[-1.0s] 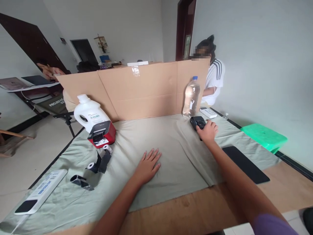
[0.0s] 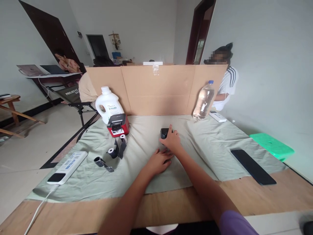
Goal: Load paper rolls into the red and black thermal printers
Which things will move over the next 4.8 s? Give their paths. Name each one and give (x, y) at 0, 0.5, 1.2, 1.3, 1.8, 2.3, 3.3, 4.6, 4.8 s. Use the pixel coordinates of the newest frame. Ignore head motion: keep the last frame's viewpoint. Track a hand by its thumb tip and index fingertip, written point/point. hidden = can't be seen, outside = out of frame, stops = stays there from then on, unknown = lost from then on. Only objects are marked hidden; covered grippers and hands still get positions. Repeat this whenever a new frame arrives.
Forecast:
left hand: (170, 161)/(174, 157) (164, 151)/(162, 158) (162, 151)/(160, 157) (161, 151)/(160, 157) (157, 143)/(159, 140) (159, 141)/(161, 134) (157, 142)/(159, 136) (162, 139)/(160, 135) (162, 139)/(160, 135)
right hand: (161, 140)/(171, 126) (177, 132)/(182, 128) (173, 138)/(174, 127) (172, 139)/(172, 128) (174, 136)/(170, 131) (171, 131)/(169, 127) (169, 132)/(170, 126) (167, 133)/(166, 133) (167, 135)/(166, 134)

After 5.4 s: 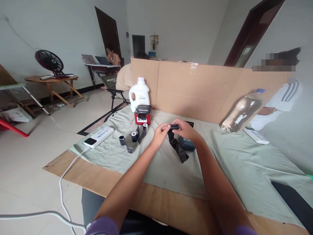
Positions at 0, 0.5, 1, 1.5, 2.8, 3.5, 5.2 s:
black paper roll: (174, 127) (169, 128) (168, 130) (167, 130) (165, 129) (151, 125) (155, 128)
black paper roll: (145, 128) (145, 128) (145, 128) (145, 128) (145, 128) (145, 128) (169, 136)
left hand: (169, 125)/(171, 127) (169, 132)/(166, 125) (169, 134)/(166, 126) (168, 133)/(165, 128) (163, 128)/(167, 135) (166, 132)/(172, 137) (175, 141)/(165, 131)
right hand: (174, 130)/(173, 126) (172, 126)/(172, 132) (172, 126)/(170, 131) (172, 128)/(172, 131) (166, 130)/(165, 127) (149, 128)/(153, 123) (171, 139)/(174, 137)

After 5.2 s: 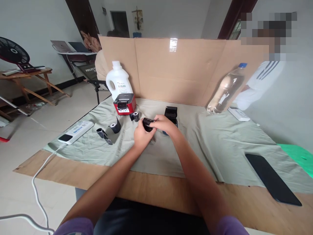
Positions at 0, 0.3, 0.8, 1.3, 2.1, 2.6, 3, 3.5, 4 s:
black paper roll: (148, 123) (148, 124) (171, 117) (170, 121) (170, 122) (170, 122) (170, 122) hidden hidden
left hand: (156, 128)/(146, 119) (154, 127)/(146, 121) (169, 137)/(163, 124) (169, 141)/(169, 129) (173, 136)/(167, 121) (171, 134)/(171, 134) (173, 136)/(170, 135) stops
right hand: (151, 125)/(154, 123) (151, 127)/(152, 124) (177, 119)/(175, 118) (175, 122)/(173, 118) (172, 114)/(176, 108) (173, 113)/(173, 111) (173, 119)/(173, 115) (170, 122)/(172, 117) (169, 124)/(172, 117)

